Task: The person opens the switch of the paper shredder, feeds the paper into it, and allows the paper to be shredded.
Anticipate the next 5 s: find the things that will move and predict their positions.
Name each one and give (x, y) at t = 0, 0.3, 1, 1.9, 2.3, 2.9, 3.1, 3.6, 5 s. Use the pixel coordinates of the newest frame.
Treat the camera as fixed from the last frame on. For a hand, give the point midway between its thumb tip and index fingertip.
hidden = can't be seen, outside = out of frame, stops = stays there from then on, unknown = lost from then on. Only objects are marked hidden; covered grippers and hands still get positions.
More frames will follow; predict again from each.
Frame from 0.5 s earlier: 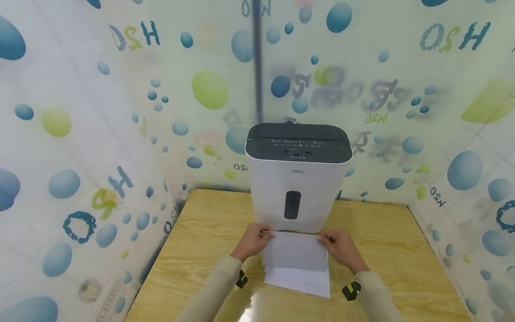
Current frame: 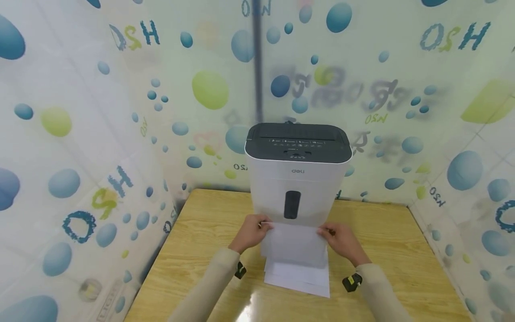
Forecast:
blank white paper sheet: (294, 243) (293, 237) (294, 217) (299, 196) (298, 187) (300, 174) (300, 169) (302, 156) (303, 117)
left hand: (269, 226) (268, 219) (267, 203) (269, 180) (268, 172) (269, 155) (269, 150) (269, 135) (272, 98)
right hand: (314, 232) (314, 225) (316, 208) (322, 185) (324, 176) (327, 160) (328, 154) (331, 139) (333, 102)

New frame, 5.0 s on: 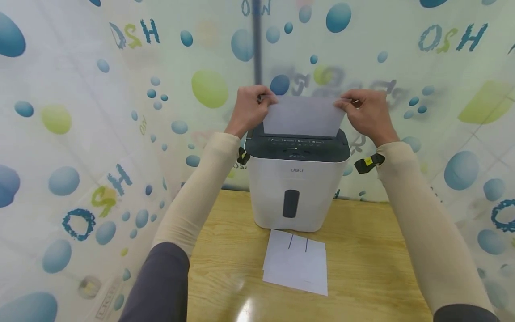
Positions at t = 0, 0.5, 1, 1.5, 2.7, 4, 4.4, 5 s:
blank white paper sheet: (303, 116) (301, 117) (301, 119) (300, 124) (298, 131) hidden hidden hidden
left hand: (272, 97) (272, 99) (271, 102) (272, 110) (268, 126) (257, 113) (244, 130) (237, 162)
right hand: (332, 101) (327, 102) (326, 105) (324, 112) (320, 125) (334, 129) unknown

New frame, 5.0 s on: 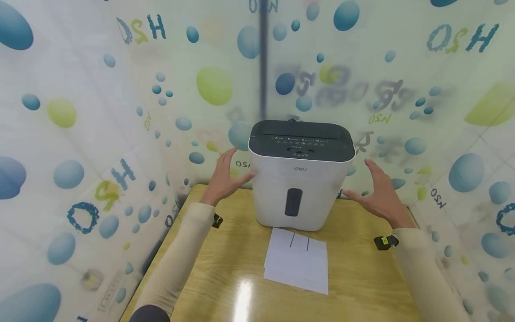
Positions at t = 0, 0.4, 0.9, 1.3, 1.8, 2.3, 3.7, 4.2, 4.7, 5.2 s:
left hand: (241, 160) (242, 182) (246, 207) (257, 223) (274, 244) (277, 252) (279, 251) (276, 247) (270, 241) (269, 235)
right hand: (352, 175) (342, 196) (330, 221) (319, 237) (312, 249) (308, 253) (313, 245) (317, 248) (316, 249) (318, 243)

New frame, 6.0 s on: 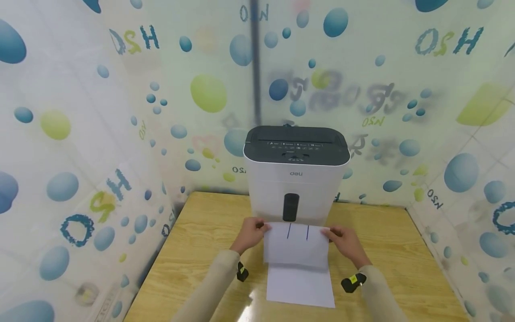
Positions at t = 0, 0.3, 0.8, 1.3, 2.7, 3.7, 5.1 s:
white paper sheet with two dark lines: (296, 245) (297, 237) (298, 222) (297, 210) (300, 162) (301, 126) (299, 120)
left hand: (266, 228) (265, 219) (265, 206) (263, 193) (261, 140) (260, 105) (262, 103)
right hand: (318, 231) (320, 223) (322, 209) (324, 198) (331, 146) (334, 111) (326, 106)

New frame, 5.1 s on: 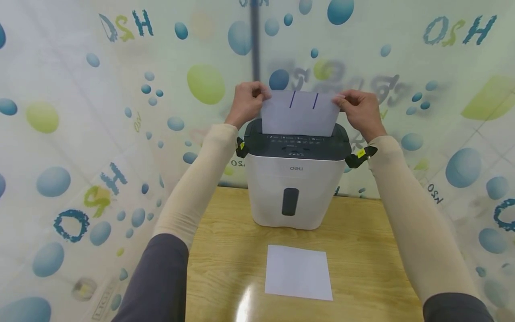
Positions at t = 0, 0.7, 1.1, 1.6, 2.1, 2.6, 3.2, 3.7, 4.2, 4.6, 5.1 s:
white paper sheet with two dark lines: (300, 114) (299, 119) (299, 122) (298, 126) (298, 131) hidden hidden hidden hidden hidden hidden
left hand: (262, 94) (264, 106) (265, 110) (264, 118) (268, 113) (267, 106) (254, 120) (245, 144) (241, 167) (243, 183) (253, 208)
right hand: (328, 99) (326, 108) (326, 113) (323, 121) (317, 118) (319, 118) (330, 132) (343, 153) (346, 174) (339, 191) (330, 211)

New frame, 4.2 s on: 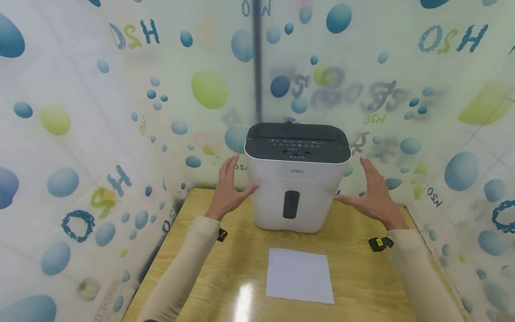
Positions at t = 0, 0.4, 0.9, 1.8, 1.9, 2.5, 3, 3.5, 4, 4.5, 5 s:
blank white paper sheet: (299, 276) (299, 276) (299, 276) (299, 276) (299, 276) (300, 274) (300, 274) (299, 275) (297, 275) (297, 264) (294, 246)
left hand: (243, 170) (245, 186) (254, 210) (278, 259) (279, 264) (281, 269) (281, 270) (279, 264) (269, 256) (265, 248) (264, 234)
right hand: (346, 177) (340, 194) (330, 214) (311, 259) (310, 262) (310, 265) (309, 263) (315, 259) (318, 259) (320, 251) (318, 235)

